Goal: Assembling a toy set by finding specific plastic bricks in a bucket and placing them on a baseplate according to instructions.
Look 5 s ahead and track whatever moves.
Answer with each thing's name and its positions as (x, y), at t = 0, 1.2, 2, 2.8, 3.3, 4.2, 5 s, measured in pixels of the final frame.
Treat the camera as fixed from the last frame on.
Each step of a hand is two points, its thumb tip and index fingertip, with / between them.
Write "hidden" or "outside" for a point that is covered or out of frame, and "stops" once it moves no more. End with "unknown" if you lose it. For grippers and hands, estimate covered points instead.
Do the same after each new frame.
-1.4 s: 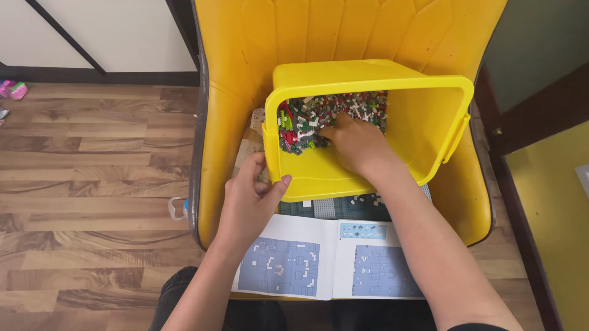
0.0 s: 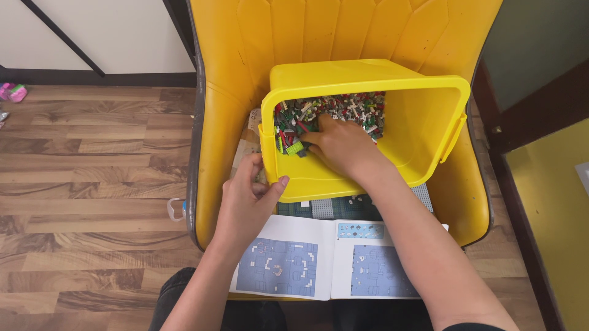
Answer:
right hand: (313, 147)/(304, 140) (312, 145)/(307, 136) (302, 149)/(295, 141) (295, 145)/(286, 123) (294, 126)/(282, 117) (317, 110)/(308, 101) (307, 111)/(300, 98)

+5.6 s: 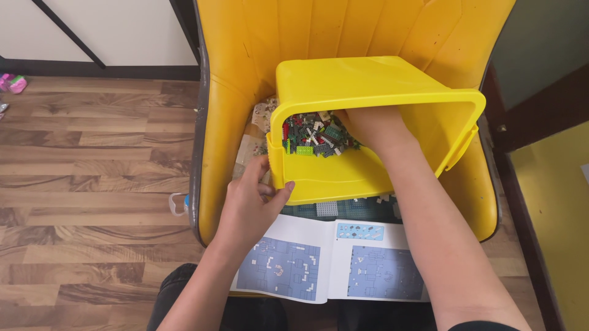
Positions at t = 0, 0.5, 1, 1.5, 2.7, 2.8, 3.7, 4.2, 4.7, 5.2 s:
left hand: (292, 193)/(279, 162) (292, 192)/(279, 163) (287, 183)/(272, 155) (287, 186)/(274, 158) (289, 186)/(277, 156) (287, 183)/(275, 155) (286, 183)/(274, 153) (287, 181)/(275, 151) (290, 171)/(278, 147) (289, 163)/(279, 144)
right hand: (332, 102)/(326, 85) (338, 101)/(333, 83) (357, 108)/(354, 90) (329, 94)/(326, 77) (325, 96)/(323, 82) (325, 97)/(323, 84) (331, 95)/(330, 82) (339, 99)/(343, 91) (384, 154)/(380, 146) (401, 210)/(391, 207)

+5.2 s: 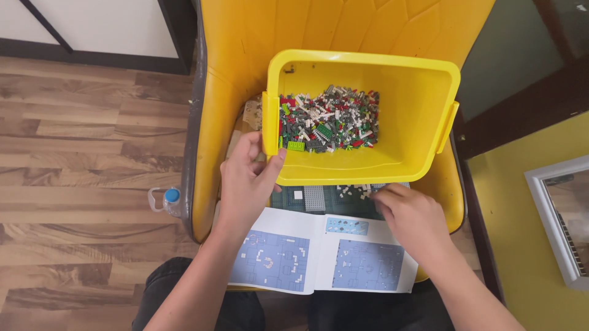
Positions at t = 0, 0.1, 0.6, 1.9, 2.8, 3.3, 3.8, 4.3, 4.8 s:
yellow plastic bucket of bricks: (360, 119) (359, 117) (358, 116) (352, 126) (358, 128) stops
left hand: (285, 154)/(273, 136) (286, 155)/(273, 137) (287, 157)/(273, 137) (283, 167)/(267, 145) (281, 176)/(270, 155) (281, 179)/(270, 155) (282, 180)/(268, 155) (280, 181)/(268, 153) (278, 183)/(265, 154)
right hand: (383, 203)/(373, 201) (382, 197)/(372, 193) (379, 190)/(373, 184) (443, 317)/(347, 313) (346, 123)/(330, 103) (340, 115)/(332, 105) (345, 118)/(343, 112) (336, 125)/(329, 124) (348, 123)/(350, 125)

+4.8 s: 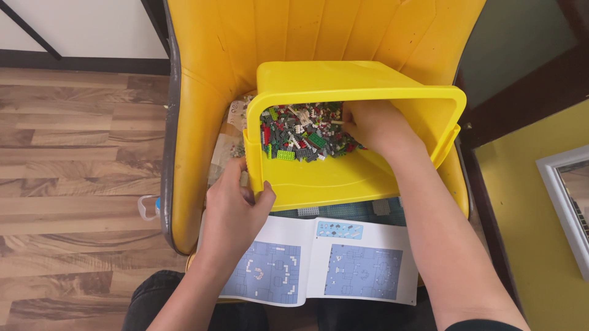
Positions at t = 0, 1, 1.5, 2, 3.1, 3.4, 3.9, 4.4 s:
yellow plastic bucket of bricks: (352, 135) (351, 136) (353, 136) (352, 136) (353, 136) (354, 135) (349, 117) (349, 116)
left hand: (268, 194)/(253, 163) (267, 194)/(253, 163) (269, 194)/(254, 163) (269, 194)/(254, 164) (268, 196)/(253, 164) (270, 196)/(255, 164) (276, 169)/(256, 140) (274, 168)/(258, 138)
right hand: (344, 123)/(346, 125) (321, 130)/(315, 111) (341, 94)/(338, 86) (335, 107)/(335, 100) (320, 127)/(318, 121) (318, 122)/(316, 120) (376, 217)/(361, 215) (368, 216)/(370, 212)

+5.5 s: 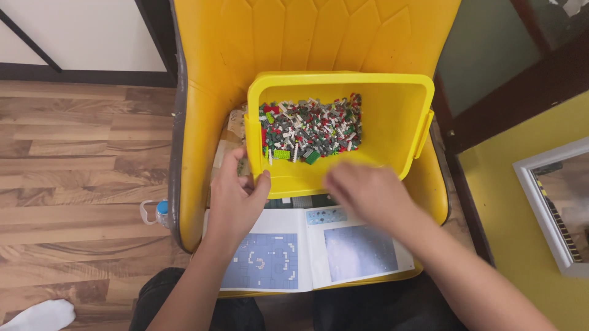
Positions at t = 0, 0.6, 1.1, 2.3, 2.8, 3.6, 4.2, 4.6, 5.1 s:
yellow plastic bucket of bricks: (338, 133) (336, 134) (335, 132) (329, 92) (328, 90) (326, 89) (327, 90) (327, 91) (329, 95)
left hand: (271, 180)/(253, 154) (268, 184)/(252, 155) (269, 180)/(251, 152) (262, 174)/(242, 136) (313, 233)/(303, 207) (325, 268)/(310, 219) (321, 255)/(308, 212) (320, 253)/(307, 211) (318, 247)/(323, 225)
right hand: (328, 184)/(332, 182) (310, 138)/(299, 130) (318, 128)/(306, 117) (338, 162)/(327, 142) (336, 161)/(326, 140) (334, 159)/(326, 139) (338, 159)/(329, 138) (340, 157)/(332, 145) (339, 163)/(334, 152)

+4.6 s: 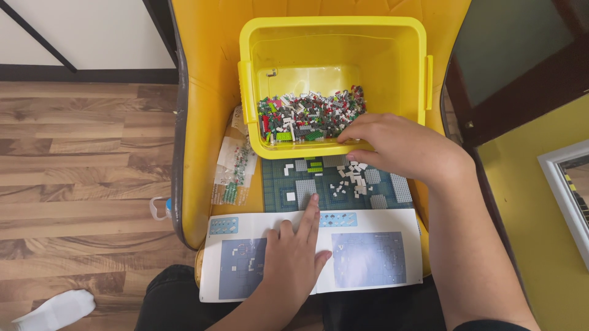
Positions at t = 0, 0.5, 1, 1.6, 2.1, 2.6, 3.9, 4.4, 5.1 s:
yellow plastic bucket of bricks: (334, 86) (336, 90) (338, 100) (339, 99) (344, 113) (346, 121) (349, 132) stops
left hand: (329, 253)/(316, 210) (327, 248)/(331, 225) (345, 292)/(346, 231) (339, 272)/(334, 224) (336, 256)/(350, 221) (349, 243)/(344, 227) (274, 173)/(260, 158) stops
right hand: (348, 156)/(340, 143) (347, 162)/(343, 150) (350, 174)/(342, 156) (349, 173)/(344, 158) (355, 179)/(345, 154) (356, 185)/(348, 157) (306, 141)/(300, 131) (316, 133)/(315, 132) (325, 121)/(317, 119)

